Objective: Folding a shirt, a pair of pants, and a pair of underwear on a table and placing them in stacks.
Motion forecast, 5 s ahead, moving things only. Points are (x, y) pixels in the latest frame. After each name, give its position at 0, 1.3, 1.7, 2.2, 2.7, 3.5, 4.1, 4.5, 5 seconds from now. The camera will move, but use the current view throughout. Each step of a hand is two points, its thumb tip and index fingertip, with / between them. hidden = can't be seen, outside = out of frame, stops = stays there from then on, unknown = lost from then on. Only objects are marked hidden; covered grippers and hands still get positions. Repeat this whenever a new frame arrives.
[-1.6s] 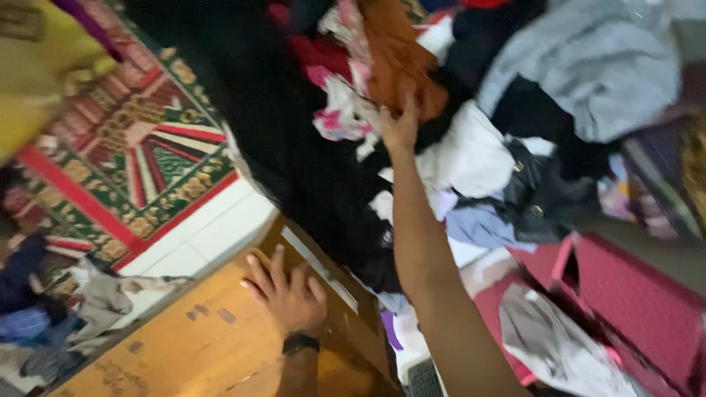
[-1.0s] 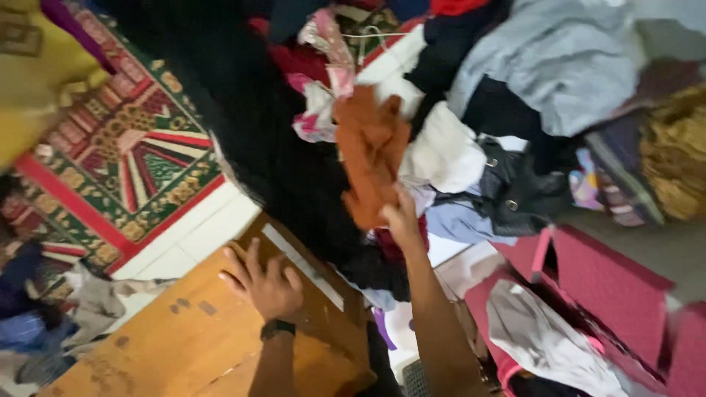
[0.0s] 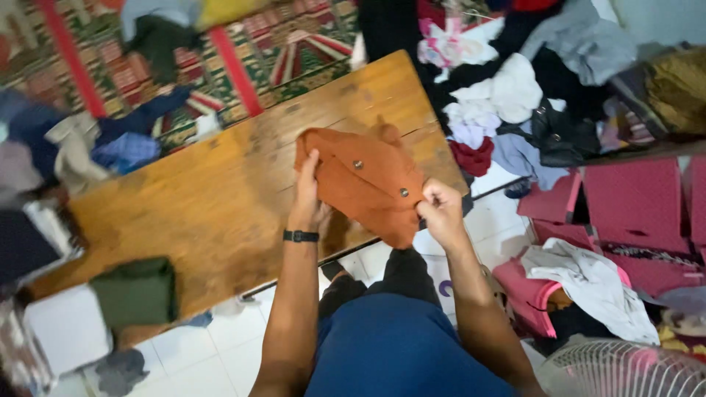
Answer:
orange button-up shirt: (362, 182) (198, 253) (160, 234) (21, 233) (119, 230) (172, 145) (206, 130) (190, 113) (172, 142)
left hand: (316, 154)/(328, 143) (57, 309)/(0, 283) (25, 311)/outside outside outside outside outside outside outside
right hand: (420, 209)/(428, 210) (298, 195)/(315, 194) (266, 79)/(283, 55) outside/(294, 5) (141, 161)/(126, 149) outside outside outside outside

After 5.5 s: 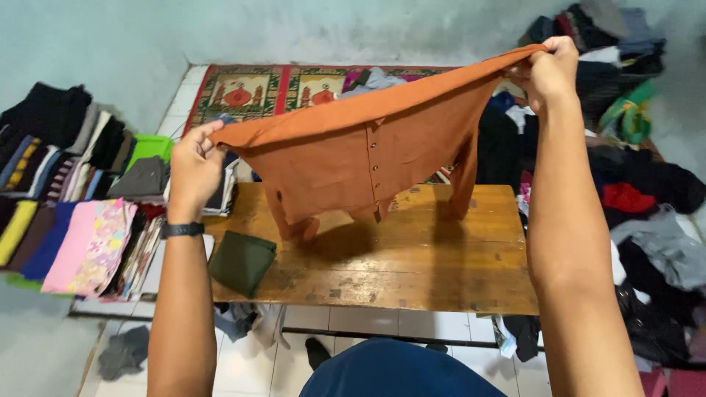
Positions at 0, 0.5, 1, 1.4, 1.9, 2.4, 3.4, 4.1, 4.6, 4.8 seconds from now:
orange button-up shirt: (364, 154) (345, 176) (385, 262) (400, 252) (392, 255) (390, 252) (393, 261) (393, 231) stops
left hand: (225, 147)/(226, 124) (278, 311)/(255, 313) (478, 378)/(476, 352) (360, 320)/(344, 310) (332, 315)/(331, 331) (341, 284)/(327, 267) (328, 342)/(328, 353) (325, 243)/(327, 256) (330, 241)/(324, 241) (341, 262)/(326, 253)
right hand: (533, 53)/(544, 44) (460, 85)/(461, 77) (457, 211)/(458, 213) (451, 306)/(461, 287) (457, 324)/(465, 323) (457, 341)/(469, 336) (454, 339)/(456, 331) (451, 250)/(451, 249) (438, 242)/(445, 230) (418, 262)/(426, 247)

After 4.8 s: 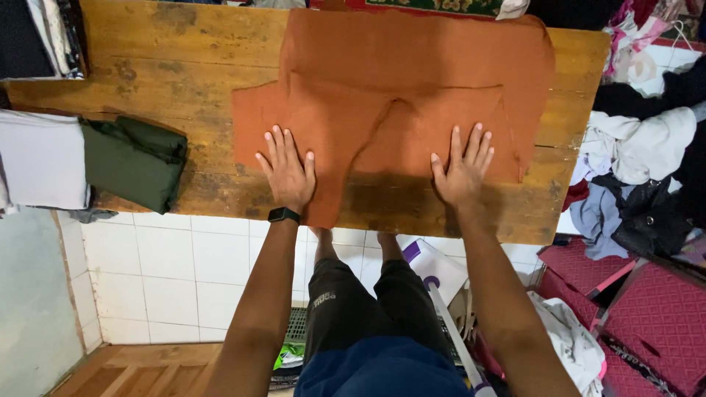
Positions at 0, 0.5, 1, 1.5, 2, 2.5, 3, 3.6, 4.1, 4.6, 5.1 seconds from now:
orange button-up shirt: (403, 101) (401, 132) (403, 139) (374, 149) (354, 170) (415, 146) (423, 141) (432, 133) (437, 141) (431, 135) (419, 132)
left hand: (310, 152)/(284, 130) (312, 191)/(286, 168) (306, 227)/(294, 215) (295, 227)/(310, 221) (299, 173)/(320, 168) (326, 159)/(336, 155) (321, 170)/(324, 174) (330, 187)/(322, 197) (317, 194)/(300, 167) (320, 188)/(314, 186) (346, 185)/(329, 165)
right hand: (434, 157)/(455, 129) (430, 197)/(455, 173) (373, 236)/(374, 229) (328, 253)/(332, 226) (365, 304)/(360, 253) (543, 246)/(544, 200) (537, 215)/(551, 187) (527, 183)/(561, 158) (512, 187)/(534, 165) (518, 161)/(527, 156) (469, 161)/(492, 136)

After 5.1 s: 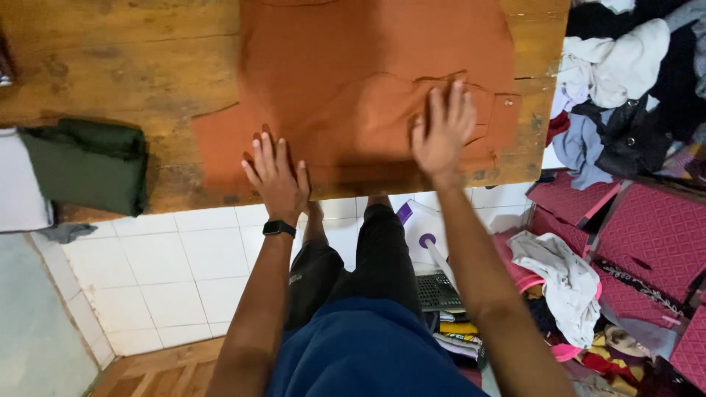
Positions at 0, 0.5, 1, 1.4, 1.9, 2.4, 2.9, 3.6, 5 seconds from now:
orange button-up shirt: (364, 94) (374, 99) (367, 109) (359, 95) (336, 119) (336, 142) (346, 142) (334, 153) (403, 162)
left hand: (300, 160)/(278, 142) (311, 168)/(287, 146) (266, 25)/(238, 6) (246, 33)/(239, 31) (254, 150)/(253, 155) (260, 181)/(258, 183) (279, 38)/(237, 33) (324, 240)/(309, 231) (320, 160)/(308, 154)
right hand: (420, 117)/(439, 88) (415, 150)/(438, 125) (458, 41)/(462, 3) (476, 30)/(478, 22) (492, 128)/(496, 120) (467, 180)/(465, 171) (418, 187)/(416, 173) (351, 188)/(353, 147) (538, 162)/(548, 151)

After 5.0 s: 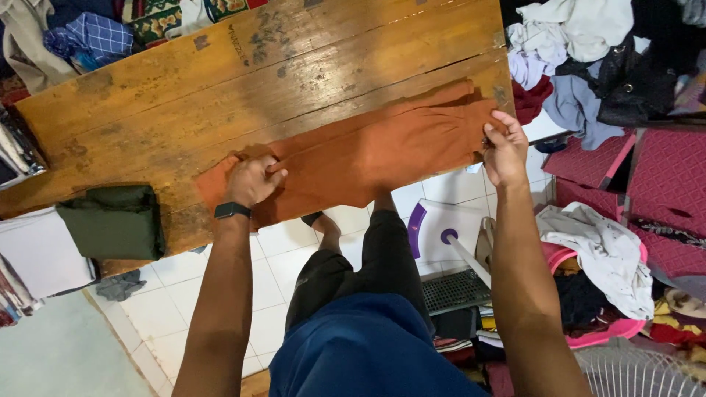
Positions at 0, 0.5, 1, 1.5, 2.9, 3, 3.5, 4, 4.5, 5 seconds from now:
orange button-up shirt: (359, 158) (351, 148) (347, 149) (348, 153) (350, 149) (345, 149) (344, 153) (346, 149) (350, 154) (334, 156)
left hand: (284, 173)/(275, 170) (291, 160)/(283, 153) (327, 162)/(301, 138) (314, 164)/(278, 142) (330, 187)/(324, 170) (353, 199)/(346, 183) (346, 191)/(345, 187) (349, 199)/(352, 181) (382, 204)/(368, 172) (400, 142)/(398, 121)
right hand: (488, 126)/(495, 113) (485, 116)/(492, 99) (383, 133)/(407, 110) (419, 110)/(444, 86) (384, 188)/(383, 183) (366, 197)/(368, 194) (356, 195)/(353, 194) (389, 185)/(391, 181) (448, 132)/(504, 105) (427, 153)/(435, 141)

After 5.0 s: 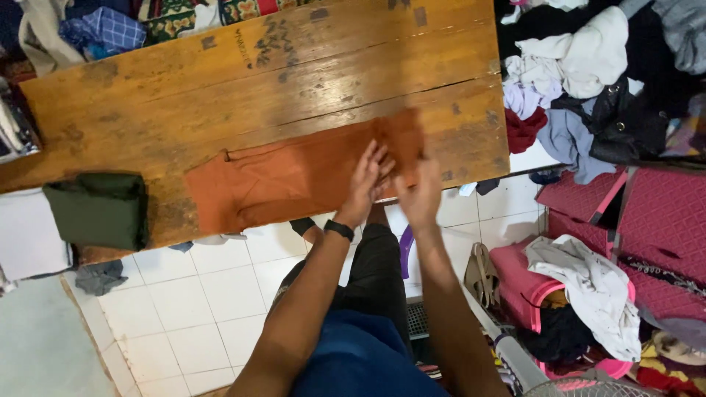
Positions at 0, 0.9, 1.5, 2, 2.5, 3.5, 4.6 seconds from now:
orange button-up shirt: (309, 171) (267, 184) (261, 183) (243, 186) (248, 170) (204, 186) (102, 331)
left hand: (372, 162)/(373, 142) (288, 181)/(267, 167) (293, 191)/(284, 173) (240, 172)/(265, 163) (195, 174)/(226, 173) (195, 189)/(234, 167) (128, 325)/(132, 283)
right hand: (398, 174)/(406, 163) (348, 168)/(352, 165) (338, 164)/(344, 159) (237, 207)/(244, 189) (258, 178)/(259, 153) (211, 220)/(214, 204) (120, 377)/(118, 349)

